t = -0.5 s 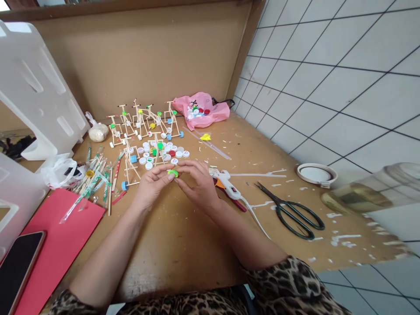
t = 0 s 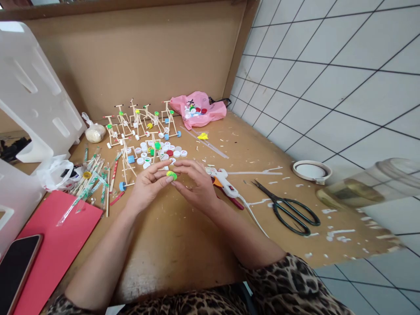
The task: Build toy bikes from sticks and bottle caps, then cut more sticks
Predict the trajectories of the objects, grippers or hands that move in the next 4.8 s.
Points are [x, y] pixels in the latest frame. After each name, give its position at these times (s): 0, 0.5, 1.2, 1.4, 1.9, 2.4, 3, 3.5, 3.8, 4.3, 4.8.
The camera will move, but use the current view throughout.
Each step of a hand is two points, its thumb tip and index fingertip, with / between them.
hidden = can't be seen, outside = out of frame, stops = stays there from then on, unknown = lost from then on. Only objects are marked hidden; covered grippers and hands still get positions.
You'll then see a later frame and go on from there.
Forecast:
left hand: [174, 177]/[172, 161] [170, 180]/[170, 174] [173, 180]/[169, 173] [175, 178]/[173, 177] [173, 178]/[176, 182] [176, 180]/[179, 182] [176, 180]/[179, 182] [172, 174]/[175, 178] [170, 173]/[176, 175] [172, 175]/[179, 181] [171, 173]/[179, 181]
right hand: [172, 179]/[171, 172] [172, 181]/[167, 174] [173, 179]/[171, 172] [171, 180]/[170, 174] [167, 184]/[165, 175] [169, 181]/[169, 172] [169, 181]/[168, 173] [167, 181]/[167, 170] [170, 181]/[168, 171] [167, 185]/[166, 175] [166, 186]/[165, 175]

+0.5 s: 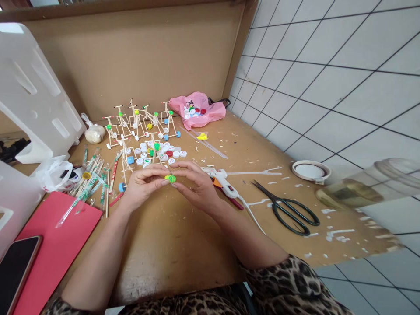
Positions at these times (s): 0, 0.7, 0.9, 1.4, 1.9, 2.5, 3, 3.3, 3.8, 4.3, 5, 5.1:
left hand: [170, 180]/[169, 175] [173, 180]/[169, 174] [175, 179]/[172, 178] [172, 178]/[175, 182] [176, 180]/[178, 183] [175, 180]/[178, 183] [172, 174]/[174, 179] [170, 173]/[175, 175] [172, 175]/[178, 181] [170, 173]/[179, 182] [169, 185]/[167, 184] [169, 185]/[168, 184]
right hand: [172, 182]/[167, 175] [172, 179]/[170, 172] [170, 180]/[170, 174] [166, 184]/[165, 175] [168, 181]/[168, 173] [168, 181]/[167, 173] [166, 181]/[167, 170] [170, 181]/[167, 172] [166, 186]/[166, 175] [165, 186]/[164, 176] [166, 192]/[164, 179] [165, 192]/[166, 183]

